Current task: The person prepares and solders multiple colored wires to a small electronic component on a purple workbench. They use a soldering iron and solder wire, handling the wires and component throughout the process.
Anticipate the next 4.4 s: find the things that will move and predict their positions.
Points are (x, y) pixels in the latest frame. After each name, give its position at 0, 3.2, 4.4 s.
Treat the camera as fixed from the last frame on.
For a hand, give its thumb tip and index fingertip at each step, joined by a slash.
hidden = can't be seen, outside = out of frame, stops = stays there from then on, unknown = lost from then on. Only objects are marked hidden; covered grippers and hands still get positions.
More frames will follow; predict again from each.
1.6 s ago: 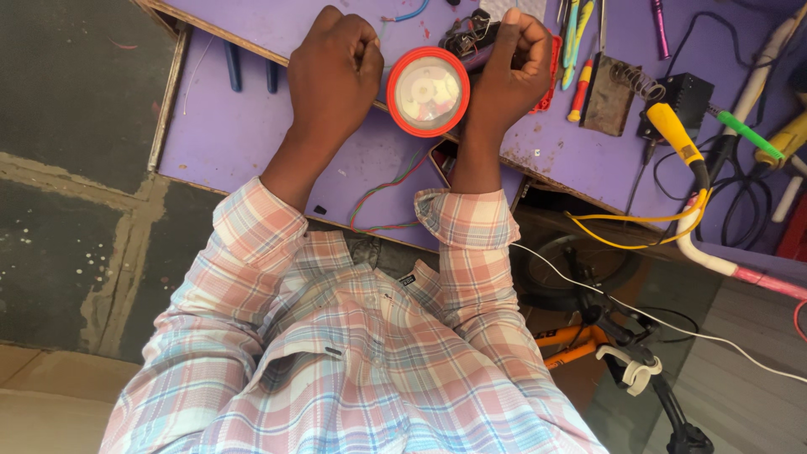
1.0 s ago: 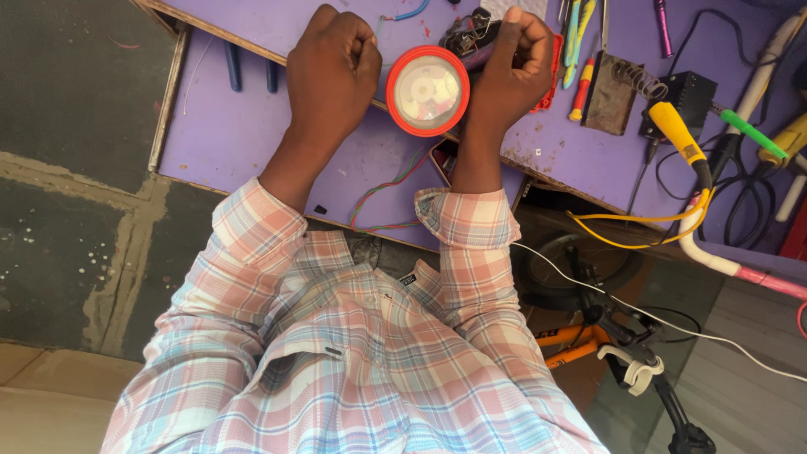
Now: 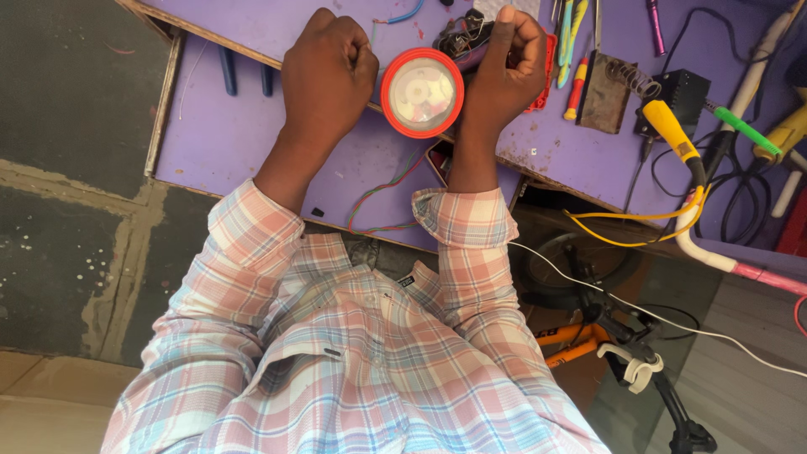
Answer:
left hand: (367, 52)/(357, 53) (356, 4)/outside (340, 40)/(332, 37)

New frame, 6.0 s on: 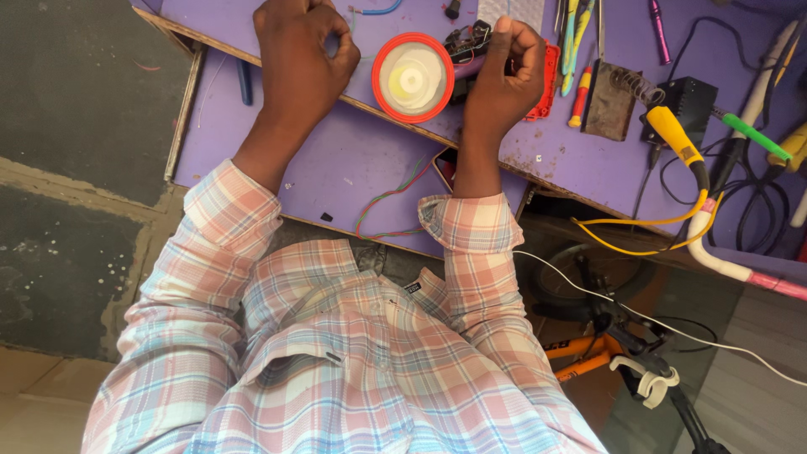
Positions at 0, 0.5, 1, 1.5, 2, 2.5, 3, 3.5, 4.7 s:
round red and black lamp head: (412, 77) (412, 77) (412, 77) (412, 77) (395, 142) (358, 177) (341, 175) (340, 175) (314, 152)
short thin green wire: hidden hidden hidden hidden (339, 32) (355, 93) (369, 116) (358, 113) (414, 172)
left hand: (343, 44)/(340, 39) (343, 44)/(341, 39) (342, 44)/(339, 40) (346, 27)/(339, 26) (340, 67)/(339, 61) (347, 116)/(347, 113) (348, 128)/(349, 121) (346, 125)/(343, 118) (411, 210)/(401, 191)
right hand: (505, 25)/(500, 31) (506, 24)/(502, 30) (505, 23)/(499, 30) (510, 30)/(509, 31) (479, 109)/(475, 99) (377, 122)/(376, 113) (425, 120)/(412, 105) (582, 133)/(572, 116) unknown

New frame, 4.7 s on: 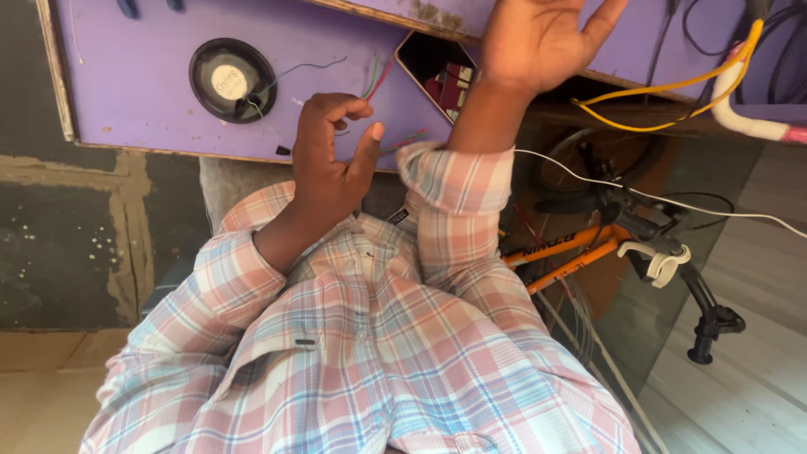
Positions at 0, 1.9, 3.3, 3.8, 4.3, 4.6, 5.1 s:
short thin green wire: (372, 78) (276, 167) (328, 47) (326, 39) (325, 32) (329, 35) (335, 40)
left hand: (378, 130)/(359, 108) (229, 145)/(246, 101) (316, 93)/(310, 81) (311, 76)/(300, 39) (322, 79)/(314, 58) (323, 81)/(317, 61) (329, 84)/(321, 64)

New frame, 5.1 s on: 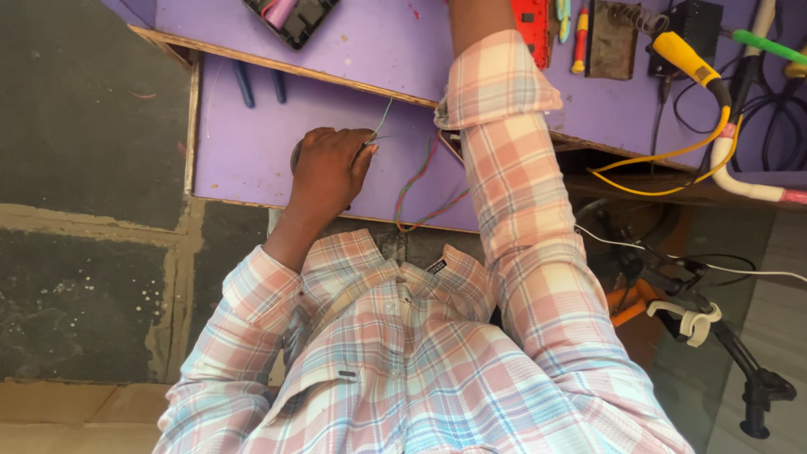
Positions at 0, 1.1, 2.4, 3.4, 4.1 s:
round red and black lamp head: (299, 158) (307, 151) (352, 122) hidden (306, 95)
yellow soldering iron: (685, 59) (685, 59) (685, 59) (682, 75) (688, 168)
short thin green wire: (383, 117) (382, 116) (395, 95) (396, 85) (396, 85)
left hand: (375, 150)/(370, 135) (375, 137)/(374, 125) (385, 110)/(390, 101) (391, 95)/(379, 89) (391, 98)/(379, 100)
right hand: outside outside (424, 104)/(413, 101) (686, 53)/(692, 79) (709, 219)/(712, 188)

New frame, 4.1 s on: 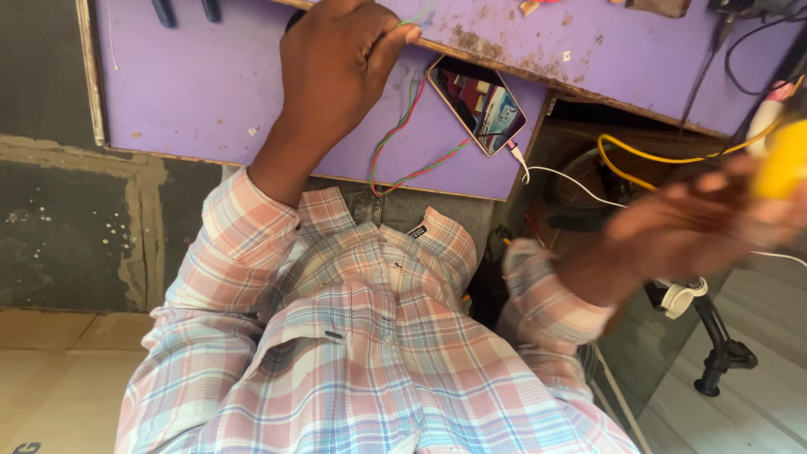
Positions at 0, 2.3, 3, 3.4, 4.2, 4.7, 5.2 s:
round red and black lamp head: (296, 23) hidden hidden hidden (277, 83) stops
yellow soldering iron: (782, 164) (502, 160) (501, 159) (494, 158) (481, 159) (503, 159) (471, 159)
short thin green wire: (417, 18) hidden hidden hidden (414, 39) stops
right hand: (767, 213)/(779, 176) (503, 154)/(533, 116) (503, 150)/(534, 113) (498, 149)/(528, 112) (491, 144)/(521, 111) (513, 143)/(549, 113) (487, 149)/(517, 114)

